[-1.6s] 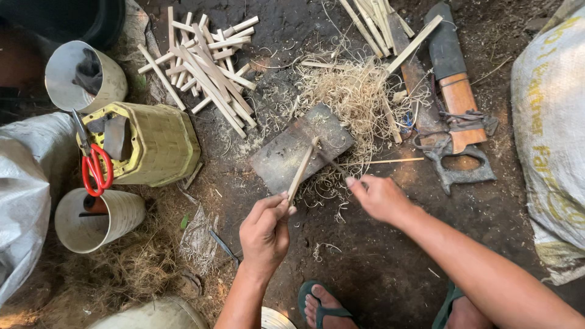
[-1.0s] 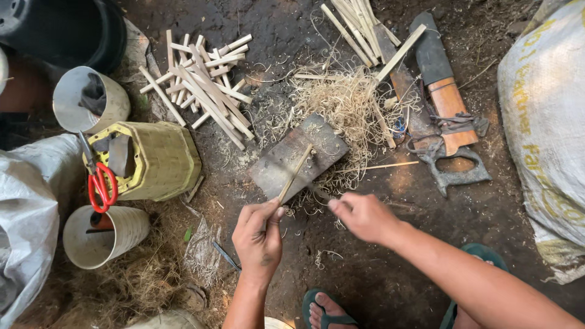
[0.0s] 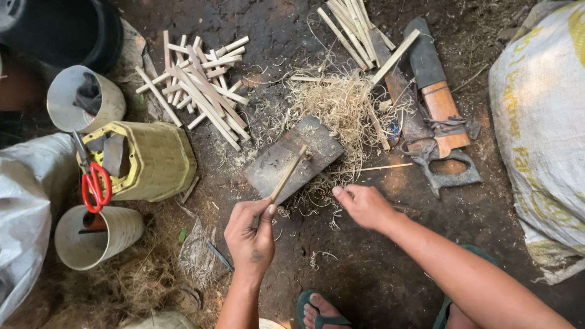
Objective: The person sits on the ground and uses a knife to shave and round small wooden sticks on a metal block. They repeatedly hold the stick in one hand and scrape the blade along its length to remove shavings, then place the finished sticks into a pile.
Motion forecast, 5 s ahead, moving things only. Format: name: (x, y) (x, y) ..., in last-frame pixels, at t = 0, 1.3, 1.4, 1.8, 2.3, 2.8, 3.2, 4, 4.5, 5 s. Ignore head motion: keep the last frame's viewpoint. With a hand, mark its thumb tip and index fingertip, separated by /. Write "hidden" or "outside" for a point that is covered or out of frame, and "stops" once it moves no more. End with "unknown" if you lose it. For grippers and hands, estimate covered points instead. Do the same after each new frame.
long machete with a wooden handle: (324, 177) (279, 183) (317, 176) (317, 180) (305, 175) (296, 178) (322, 161) (317, 175) (322, 176) (329, 156)
left hand: (272, 206)/(270, 201) (265, 198)/(265, 199) (266, 198)/(264, 200) (263, 196)/(265, 200) (256, 195)/(260, 200) (252, 194)/(256, 200) (247, 191)/(253, 199) (251, 193)/(255, 198) (258, 195)/(261, 202) (255, 198)/(257, 204)
right hand: (338, 189)/(349, 201) (318, 212)/(327, 220) (331, 187)/(344, 205) (332, 197)/(343, 211) (330, 193)/(339, 201) (325, 202)/(336, 210) (339, 180)/(351, 200) (337, 197)/(349, 206) (337, 189)/(351, 201) (357, 184)/(369, 193)

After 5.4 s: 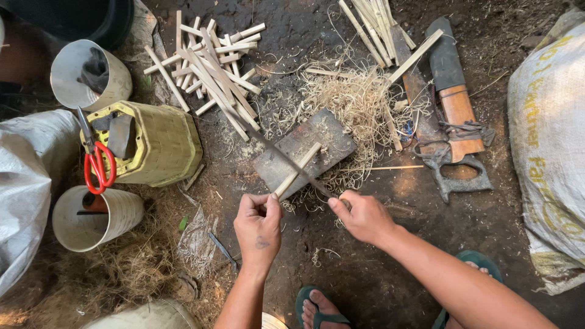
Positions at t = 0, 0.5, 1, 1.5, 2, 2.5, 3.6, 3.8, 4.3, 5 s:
long machete with a wooden handle: (300, 171) (335, 153) (332, 170) stops
pale wooden stick: (297, 171) (269, 189) (290, 201) (321, 202) (316, 196) (321, 185) (233, 72) stops
flat pale wooden stick: (391, 128) (391, 128) (391, 128) (391, 128) (391, 128) (391, 128) (391, 128) (396, 127) (428, 104) (334, 136)
left hand: (273, 197)/(272, 204) (218, 214)/(219, 218) (216, 231)/(219, 242) (281, 236)/(279, 234) (278, 237)/(279, 237) (261, 227)/(264, 228) (269, 178)/(257, 165) (303, 207)/(278, 184) (301, 204)/(276, 156) (352, 140)/(349, 96)
right hand: (333, 202)/(344, 212) (359, 182)/(376, 188) (357, 175)/(329, 169) (339, 192)/(341, 193) (339, 190)/(328, 174) (358, 167)/(360, 166) (408, 146)/(416, 145) (400, 150)/(410, 149) (461, 80)/(460, 76) (346, 134)/(349, 109)

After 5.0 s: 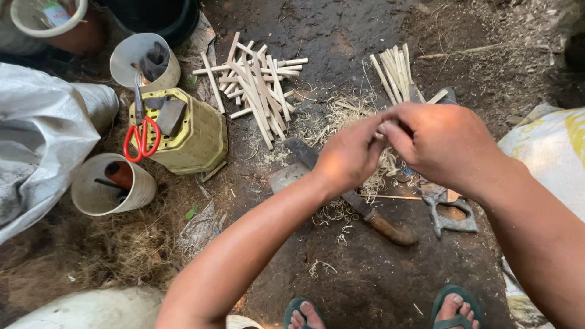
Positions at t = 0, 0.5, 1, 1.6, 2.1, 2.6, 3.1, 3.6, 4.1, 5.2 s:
long machete with a wooden handle: (354, 200) (354, 200) (354, 200) (354, 200) (355, 178) (342, 176) (351, 146) (341, 159) (342, 163) (362, 131)
flat pale wooden stick: (380, 133) (362, 143) (335, 151) (293, 155) (303, 163) (324, 164) (328, 153) (325, 154) (323, 154) (321, 158)
left hand: (387, 144)/(390, 111) (350, 141)/(350, 130) (324, 142)/(316, 128) (287, 144)/(281, 138) (297, 162)/(296, 153) (317, 168)/(317, 158) (319, 156)/(320, 153) (314, 154)/(315, 149) (314, 157)/(316, 152) (309, 160)/(306, 157)
right hand: (390, 134)/(393, 118) (379, 158)/(385, 138) (359, 179)/(357, 165) (405, 144)/(450, 110) (377, 207)/(387, 206) (346, 212)/(352, 226) (357, 190)/(350, 205) (348, 191)/(350, 210) (352, 193)/(351, 217) (356, 193)/(351, 200)

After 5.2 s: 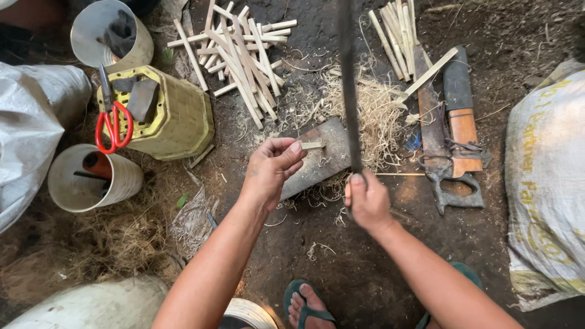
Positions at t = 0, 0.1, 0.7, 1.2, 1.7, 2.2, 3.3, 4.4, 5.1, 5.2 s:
long machete with a wooden handle: (351, 114) (328, 160) (325, 149) (322, 142) (324, 153) (336, 152) (312, 172) (291, 175) (298, 173) (300, 169)
flat pale wooden stick: (307, 146) (306, 148) (304, 148) (303, 145) (303, 149) (311, 154) (308, 164) (307, 160) (313, 163) (312, 162)
left hand: (296, 146)/(294, 142) (298, 147)/(295, 142) (292, 145)/(293, 146) (296, 145)/(296, 148) (297, 148)/(296, 149) (296, 165)/(297, 155) (295, 187)/(295, 177) (292, 185)/(292, 178) (296, 191)/(296, 185) (295, 188)/(296, 182)
right hand: (351, 178)/(347, 184) (340, 182)/(346, 196) (340, 175)/(342, 196) (341, 173)/(340, 196) (340, 176)/(342, 199) (344, 183)/(348, 201) (330, 199)/(337, 206) (337, 203)/(345, 213) (334, 206)/(347, 208) (333, 207)/(348, 209)

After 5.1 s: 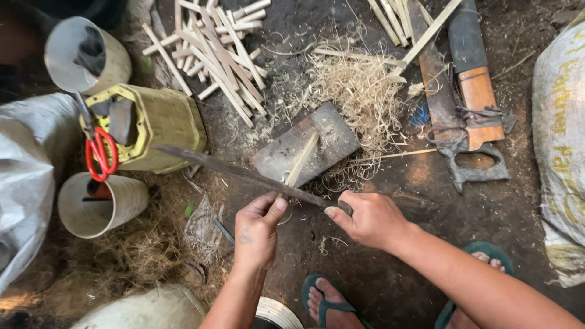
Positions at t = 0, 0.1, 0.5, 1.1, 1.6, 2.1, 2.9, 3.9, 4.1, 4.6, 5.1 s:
long machete with a wooden handle: (279, 186) (282, 181) (291, 182) (334, 160) (269, 172) (319, 168) (320, 153) (322, 154) (307, 166) (275, 169) (300, 185)
flat pale wooden stick: (300, 164) (299, 164) (297, 169) (292, 172) (292, 159) (291, 162) (289, 159) (288, 160) (283, 158) (297, 158) (294, 162)
left hand: (285, 200)/(287, 191) (283, 197)/(286, 188) (284, 199)/(284, 188) (285, 197)/(283, 182) (276, 186)/(274, 175) (275, 186)/(273, 175) (268, 184)/(270, 174) (263, 181)/(271, 181) (262, 180)/(259, 169) (276, 184)/(273, 179) (267, 184)/(270, 184)
right hand: (329, 210)/(344, 207) (329, 209)/(346, 207) (336, 203)/(354, 206) (351, 175)/(367, 182) (320, 205)/(330, 208) (335, 181)/(345, 191) (333, 176)/(344, 193) (333, 177)/(340, 196) (328, 189)/(337, 202) (318, 205)/(323, 212) (324, 204)/(333, 212)

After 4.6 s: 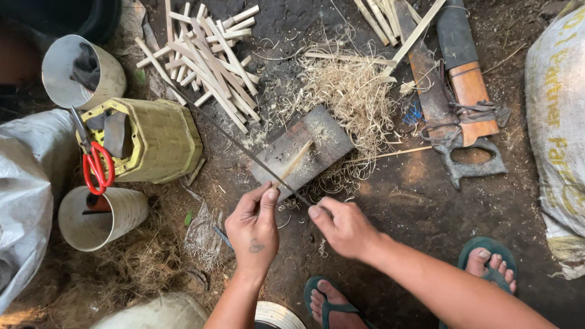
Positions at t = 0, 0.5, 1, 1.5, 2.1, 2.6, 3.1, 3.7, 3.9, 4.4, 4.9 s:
long machete with a wooden handle: (272, 175) (299, 190) (316, 179) (323, 171) (318, 178) (297, 184) (306, 172) (333, 171) (290, 170) (308, 181) (331, 159)
right hand: (315, 211)/(322, 217) (322, 209)/(333, 217) (334, 196)/(343, 209) (336, 186)/(349, 207) (335, 195)/(346, 210) (328, 213)/(334, 219) (331, 203)/(340, 210) (347, 188)/(359, 205) (332, 207)/(341, 208) (329, 205)/(339, 217) (349, 183)/(365, 197)

